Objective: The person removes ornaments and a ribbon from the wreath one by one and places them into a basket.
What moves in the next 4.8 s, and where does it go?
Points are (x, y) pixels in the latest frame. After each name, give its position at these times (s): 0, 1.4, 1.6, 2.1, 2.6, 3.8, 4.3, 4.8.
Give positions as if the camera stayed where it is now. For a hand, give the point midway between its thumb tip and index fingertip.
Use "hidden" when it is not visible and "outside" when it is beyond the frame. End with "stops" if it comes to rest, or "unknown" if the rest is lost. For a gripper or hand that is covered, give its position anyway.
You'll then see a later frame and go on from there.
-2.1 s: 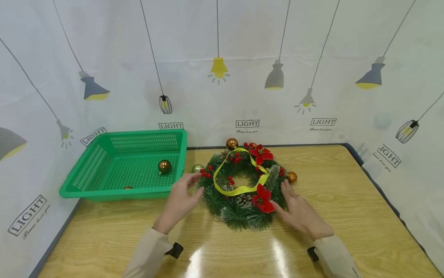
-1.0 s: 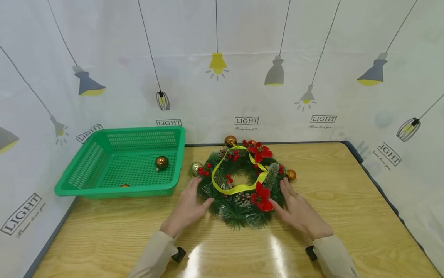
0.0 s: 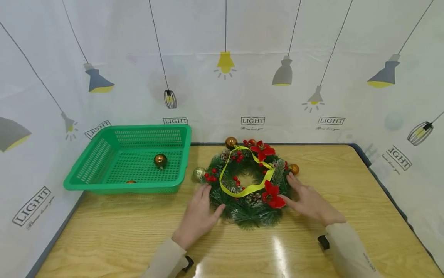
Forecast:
left hand: (219, 192) (217, 196) (217, 197) (221, 204) (224, 210) (219, 194) (217, 187) (218, 191)
right hand: (281, 183) (281, 189) (280, 190) (280, 187) (281, 184) (288, 181) (286, 195) (283, 197)

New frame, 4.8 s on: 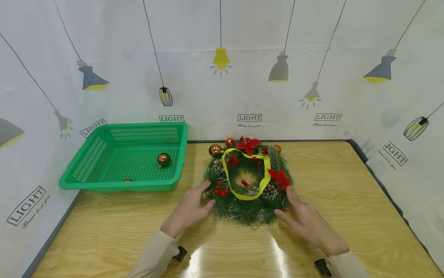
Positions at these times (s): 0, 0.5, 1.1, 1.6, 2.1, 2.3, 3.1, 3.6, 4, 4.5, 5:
glittery gold ball ornament: (209, 207) (209, 207) (209, 207) (209, 207) (209, 207) (209, 207) (208, 215) (210, 212) (210, 208) (212, 202) (218, 195)
left hand: (215, 188) (215, 192) (218, 200) (220, 204) (220, 205) (220, 205) (214, 208) (213, 207) (213, 203) (214, 201) (218, 194)
right hand: (280, 194) (280, 191) (282, 186) (284, 182) (283, 181) (283, 181) (285, 186) stops

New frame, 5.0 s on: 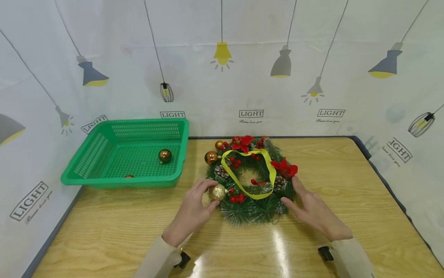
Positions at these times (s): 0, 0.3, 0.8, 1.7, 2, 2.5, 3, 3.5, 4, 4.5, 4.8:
glittery gold ball ornament: (218, 192) (215, 192) (211, 191) (205, 184) (199, 180) (194, 177) (184, 173) (169, 167) (156, 161) (147, 157) (142, 154)
left hand: (219, 191) (216, 190) (213, 188) (208, 182) (203, 177) (197, 175) (187, 171) (172, 166) (160, 160) (152, 155) (148, 152)

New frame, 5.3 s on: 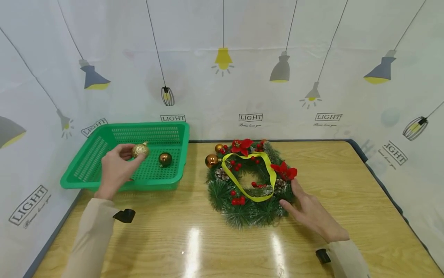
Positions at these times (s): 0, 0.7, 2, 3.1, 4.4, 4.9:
glittery gold ball ornament: (140, 151) (134, 148) (152, 166) stops
left hand: (145, 149) (140, 147) (182, 163) (216, 192) (224, 203) (230, 209)

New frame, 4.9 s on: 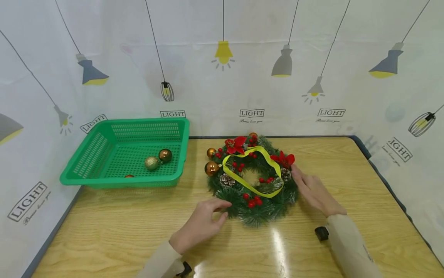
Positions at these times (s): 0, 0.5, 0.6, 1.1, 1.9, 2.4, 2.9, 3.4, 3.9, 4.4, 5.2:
left hand: (231, 206) (238, 213) (239, 214) (214, 200) (221, 202) (225, 209) (227, 216) (231, 222) (218, 217) (211, 193) (216, 198)
right hand: (289, 170) (294, 175) (291, 173) (298, 172) (294, 182) (295, 176) (294, 178) (292, 169) (294, 172) (297, 193) (293, 192)

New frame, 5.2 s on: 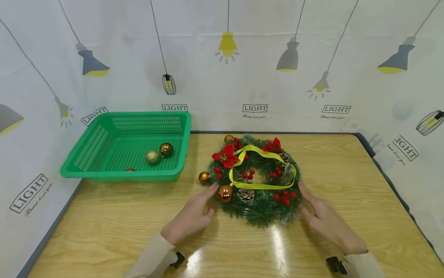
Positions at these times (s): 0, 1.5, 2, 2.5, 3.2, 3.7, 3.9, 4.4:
shiny copper ball ornament: (225, 194) (232, 199) (233, 194) (237, 188) (234, 181) (238, 179) (242, 180) (234, 178)
left hand: (217, 194) (231, 196) (234, 193) (238, 187) (236, 179) (240, 178) (242, 178) (236, 176)

